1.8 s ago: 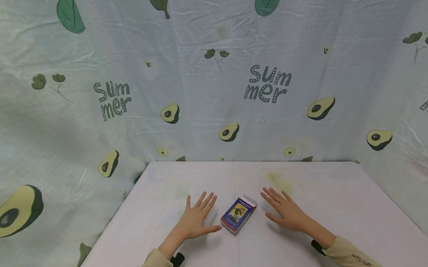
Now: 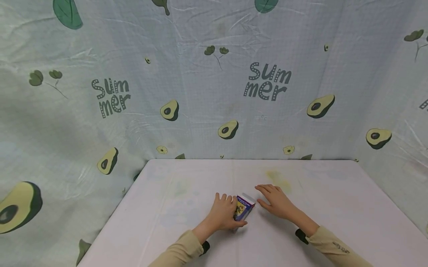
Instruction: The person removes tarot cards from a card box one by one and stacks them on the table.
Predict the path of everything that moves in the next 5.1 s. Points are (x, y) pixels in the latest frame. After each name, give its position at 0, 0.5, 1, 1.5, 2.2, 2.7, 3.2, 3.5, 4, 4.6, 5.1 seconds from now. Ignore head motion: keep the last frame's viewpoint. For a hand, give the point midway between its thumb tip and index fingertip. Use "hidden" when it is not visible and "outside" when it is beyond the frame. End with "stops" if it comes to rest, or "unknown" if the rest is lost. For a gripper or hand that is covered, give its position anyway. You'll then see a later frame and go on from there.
purple tarot card box: (241, 211) (241, 211) (242, 211) (243, 208) (236, 203) (233, 202) (233, 202) stops
left hand: (238, 210) (239, 211) (238, 210) (237, 207) (231, 203) (230, 202) (230, 202) stops
right hand: (253, 194) (254, 194) (254, 194) (254, 195) (253, 194) (252, 194) (249, 196) (248, 196) (246, 197) (244, 200) (243, 203)

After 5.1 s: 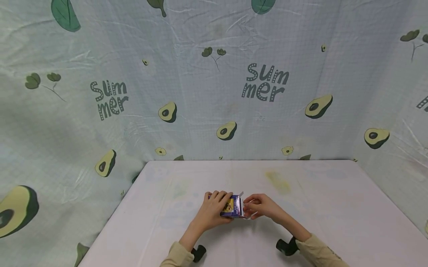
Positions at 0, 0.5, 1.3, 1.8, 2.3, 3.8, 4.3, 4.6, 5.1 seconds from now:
purple tarot card box: (229, 206) (230, 207) (229, 209) (228, 209) (227, 210) (224, 212) (222, 211) (220, 210) (218, 210)
blue-backed tarot card: hidden hidden (241, 212) (242, 211) (244, 211) (250, 215) (254, 212) (259, 211) (264, 208)
left hand: (230, 206) (231, 207) (231, 208) (230, 209) (229, 210) (226, 211) (223, 210) (221, 210) (218, 211)
right hand: (241, 204) (240, 204) (239, 208) (242, 207) (245, 205) (258, 207) (265, 205) (269, 204) (276, 203)

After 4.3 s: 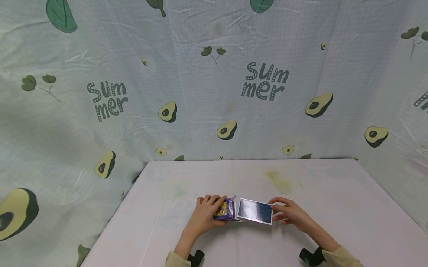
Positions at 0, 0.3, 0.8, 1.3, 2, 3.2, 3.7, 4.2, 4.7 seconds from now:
blue-backed tarot card: (255, 211) (260, 210) (265, 207) (267, 204) (268, 197) (263, 188) (263, 190) stops
right hand: (266, 205) (270, 203) (277, 202) (278, 201) (277, 201) (269, 194) (268, 195) (268, 197) (269, 199)

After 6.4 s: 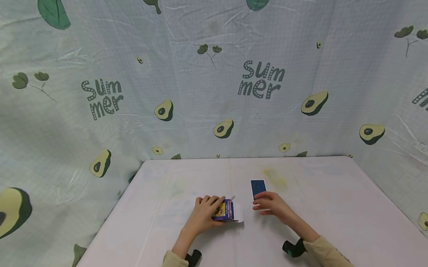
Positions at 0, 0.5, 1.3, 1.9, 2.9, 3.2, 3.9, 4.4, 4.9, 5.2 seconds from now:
right hand: (252, 199) (243, 202) (238, 205) (237, 207) (237, 208) (238, 208) (239, 206) (242, 204) (245, 204) (247, 205)

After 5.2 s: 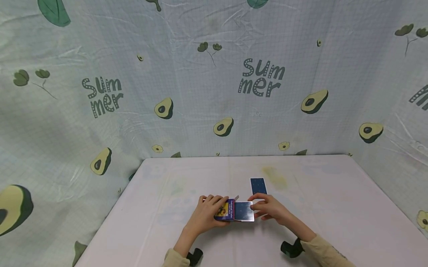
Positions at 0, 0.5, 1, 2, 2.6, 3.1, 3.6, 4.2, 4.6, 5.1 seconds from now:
blue-backed tarot card: (243, 211) (245, 212) (246, 211) (248, 211) (251, 209) (254, 204) (255, 202) (256, 199) (257, 194) (261, 187)
right hand: (246, 203) (249, 204) (251, 203) (256, 202) (261, 201) (265, 198) (268, 196) (270, 196) (269, 196) (269, 193)

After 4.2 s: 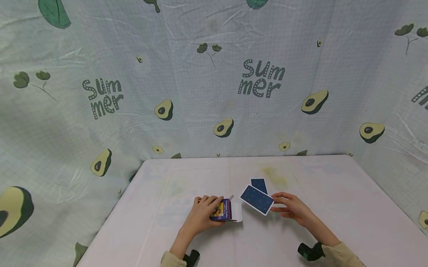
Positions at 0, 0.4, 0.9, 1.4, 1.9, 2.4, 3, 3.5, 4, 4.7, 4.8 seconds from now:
blue-backed tarot card: (257, 200) (258, 195) (261, 187) (262, 182) (262, 182) (260, 183) (260, 186) (260, 187) stops
right hand: (270, 197) (270, 197) (270, 193) (270, 189) (269, 187) (267, 189) (267, 190) (267, 193) (267, 194) (265, 196) (264, 197)

